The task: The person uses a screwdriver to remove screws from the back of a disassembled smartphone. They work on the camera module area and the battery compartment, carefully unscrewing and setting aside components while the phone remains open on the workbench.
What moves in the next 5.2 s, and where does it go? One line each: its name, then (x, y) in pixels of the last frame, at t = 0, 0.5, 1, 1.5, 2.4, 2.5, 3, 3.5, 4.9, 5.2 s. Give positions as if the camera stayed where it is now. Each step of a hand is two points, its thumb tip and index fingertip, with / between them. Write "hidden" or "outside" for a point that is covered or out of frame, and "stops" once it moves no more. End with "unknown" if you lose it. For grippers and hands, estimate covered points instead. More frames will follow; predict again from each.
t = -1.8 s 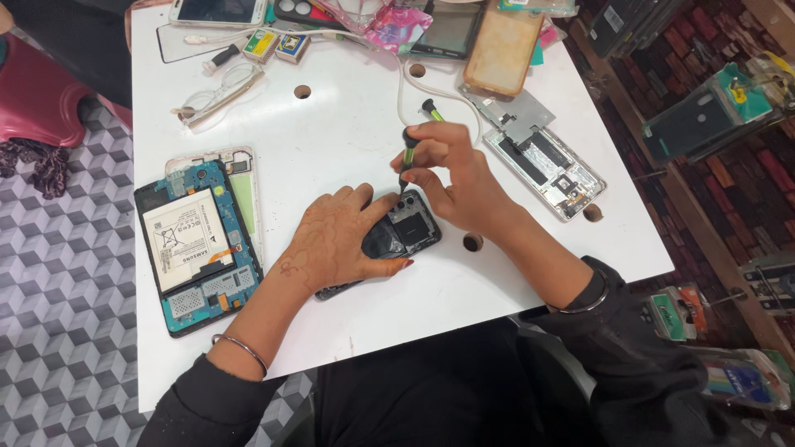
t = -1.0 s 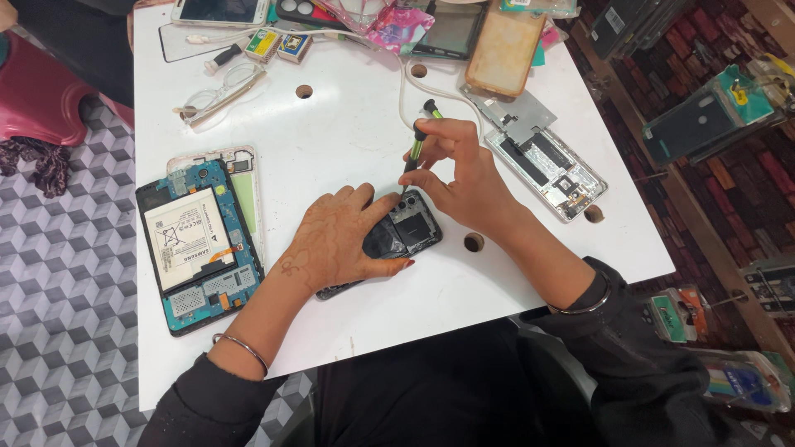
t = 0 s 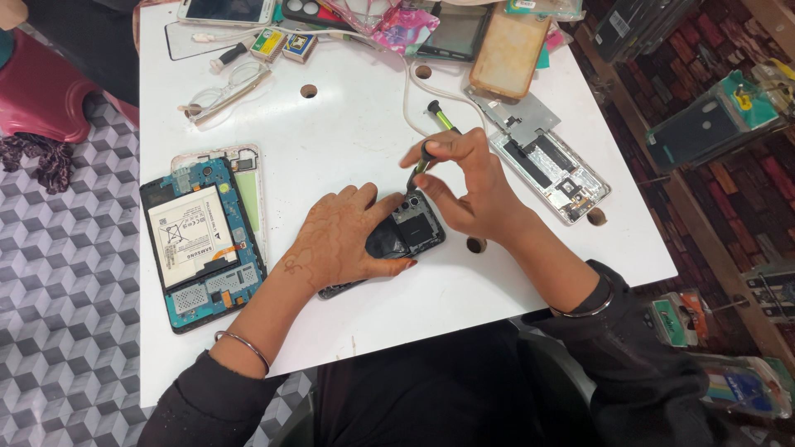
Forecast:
right hand: (421, 180)/(436, 157) (419, 178)/(442, 156) (419, 179)/(440, 170) (421, 172)/(432, 157) (413, 179)/(442, 151) (416, 177)/(438, 152) (415, 175)/(444, 151) (427, 161)/(444, 143) (427, 163)/(444, 156) (414, 178)/(443, 160)

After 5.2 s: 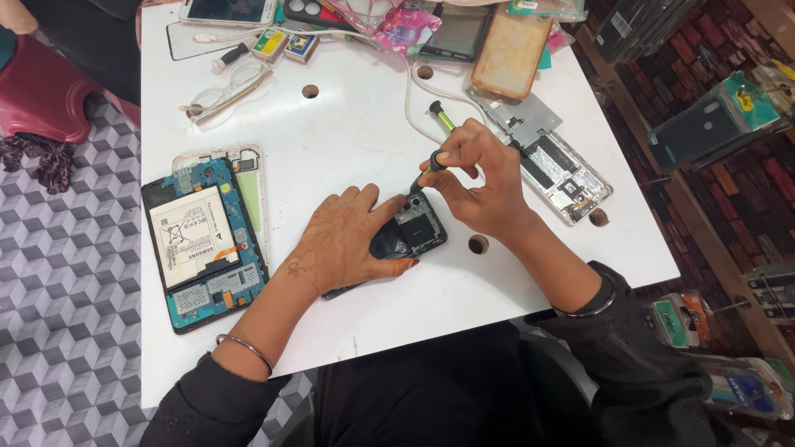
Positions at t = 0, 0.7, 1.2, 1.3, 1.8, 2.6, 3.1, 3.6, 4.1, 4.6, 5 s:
black and green screwdriver: (429, 174) (442, 151) (446, 152) (447, 151) (450, 148) (450, 131) (435, 147) (423, 160) stops
black smartphone with its back removed: (384, 245) (385, 245) (367, 253) (368, 253) (368, 234) (371, 226) (371, 232) stops
left hand: (411, 268)/(401, 203) (413, 267)/(399, 200) (397, 223)/(347, 189) (390, 260)/(375, 179) (398, 239)/(357, 184) (404, 251)/(373, 173) (400, 259)/(389, 194) stops
right hand: (416, 179)/(445, 161) (434, 144)/(472, 122) (432, 143)/(462, 129) (433, 141)/(463, 127) (436, 137)/(465, 127) (441, 148)/(460, 92) (425, 165)/(449, 108) (417, 183)/(429, 121) (416, 184)/(428, 121) (411, 187)/(424, 124) (411, 187)/(423, 126)

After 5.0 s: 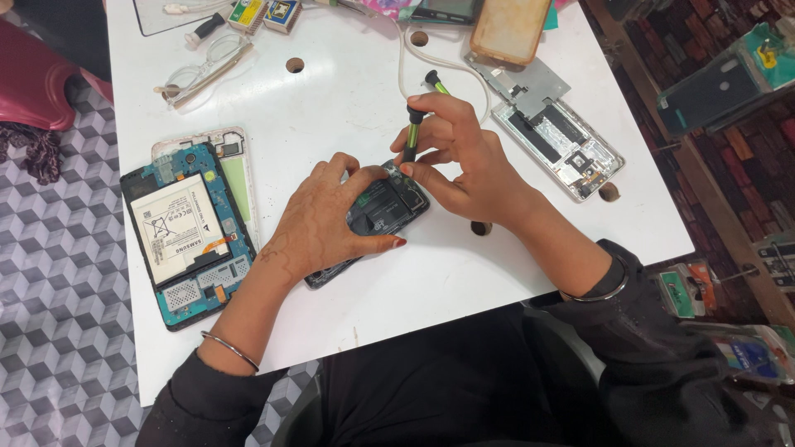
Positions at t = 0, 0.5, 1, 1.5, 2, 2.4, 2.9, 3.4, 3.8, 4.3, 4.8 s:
black and green screwdriver: (411, 142) (404, 154) (414, 154) (406, 158) (406, 155) (405, 151) (404, 154) (403, 155) (398, 166) stops
left hand: (399, 249)/(384, 179) (400, 250)/(384, 179) (399, 251)/(382, 178) (399, 251)/(383, 180) (400, 251)/(384, 180) (398, 251)/(392, 191) (399, 246)/(396, 193) (399, 248)/(396, 195) (395, 248)/(393, 197) (391, 245)/(391, 200) (393, 245)/(394, 191)
right hand: (405, 169)/(414, 101) (397, 178)/(402, 121) (409, 168)/(427, 128) (403, 186)/(413, 140) (409, 179)/(415, 135) (415, 159)/(407, 123) (403, 172)/(405, 128) (404, 174)/(401, 132) (406, 175)/(390, 137) (405, 175)/(392, 139) (397, 181)/(390, 140)

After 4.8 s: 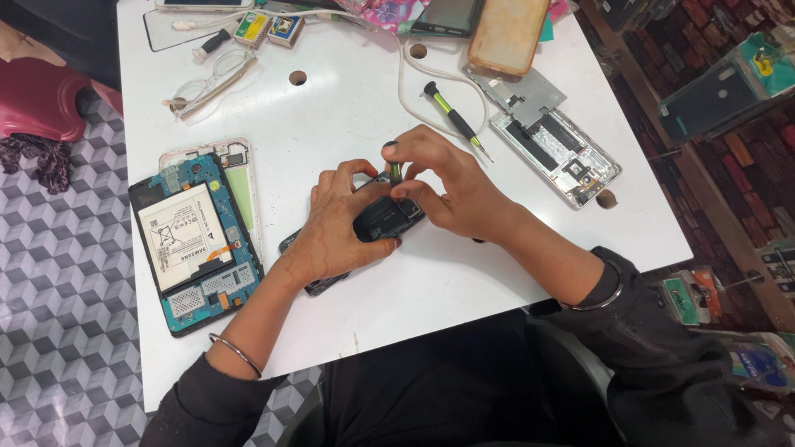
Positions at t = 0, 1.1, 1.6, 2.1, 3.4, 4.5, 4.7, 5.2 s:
right hand: (395, 189)/(387, 150) (390, 212)/(385, 165) (401, 201)/(399, 158) (404, 194)/(398, 152) (406, 187)/(406, 146) stops

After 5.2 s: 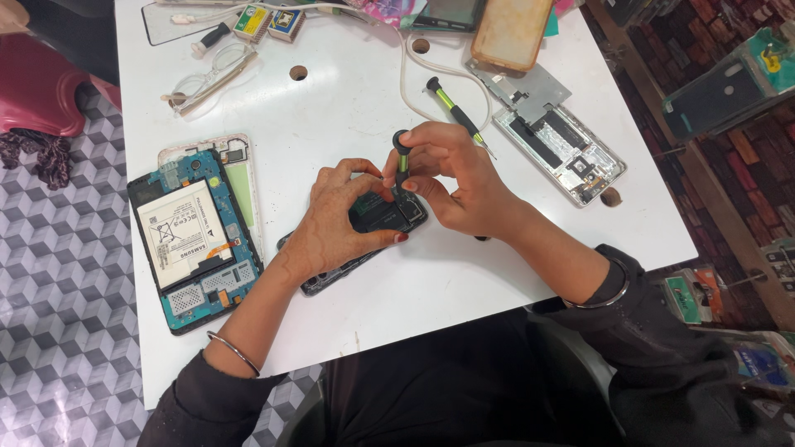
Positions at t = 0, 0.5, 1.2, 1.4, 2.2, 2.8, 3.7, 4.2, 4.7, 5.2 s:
black and green screwdriver: (402, 165) (402, 166) (406, 157) (417, 147) (425, 146) (424, 152) (423, 162) stops
left hand: (403, 245)/(389, 206) (401, 244)/(389, 206) (401, 233)/(395, 207) (394, 219)/(396, 206) (399, 208)/(402, 205) (323, 162)/(313, 165) (274, 173)/(286, 164) (281, 164)/(286, 160) (275, 174)/(286, 158) (296, 160)/(291, 152)
right hand: (405, 181)/(406, 140) (404, 181)/(403, 140) (408, 178)/(415, 132) (417, 163)/(434, 120) (427, 161)/(438, 111) (427, 167)/(430, 118) (420, 186)/(435, 143) (421, 165)/(422, 136) (430, 167)/(428, 135) (419, 177)/(425, 139)

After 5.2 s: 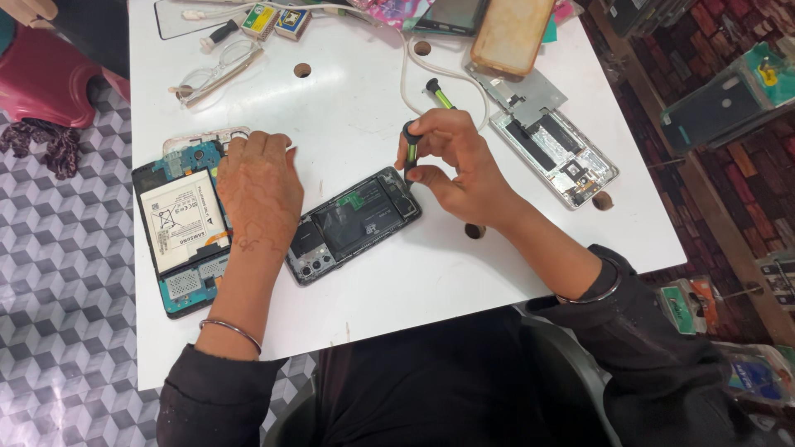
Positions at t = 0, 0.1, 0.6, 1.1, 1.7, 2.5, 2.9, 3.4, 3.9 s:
black and green screwdriver: (411, 154) (409, 152) (407, 169) (409, 168) (411, 172) (406, 168) (405, 168) (412, 164) (413, 155)
left hand: (292, 153)/(287, 144) (304, 148)/(289, 146) (300, 143)/(285, 149) (299, 145)/(285, 151) (348, 172)/(340, 162) (391, 225)/(388, 195) (389, 229)/(388, 199) (385, 215)/(380, 186) (385, 218)/(370, 171)
right hand: (411, 171)/(415, 132) (415, 163)/(416, 128) (406, 181)/(415, 137) (408, 176)/(419, 137) (415, 178)/(421, 157) (398, 192)/(414, 156) (407, 175)/(412, 151) (411, 169)/(428, 144) (406, 165)/(436, 135)

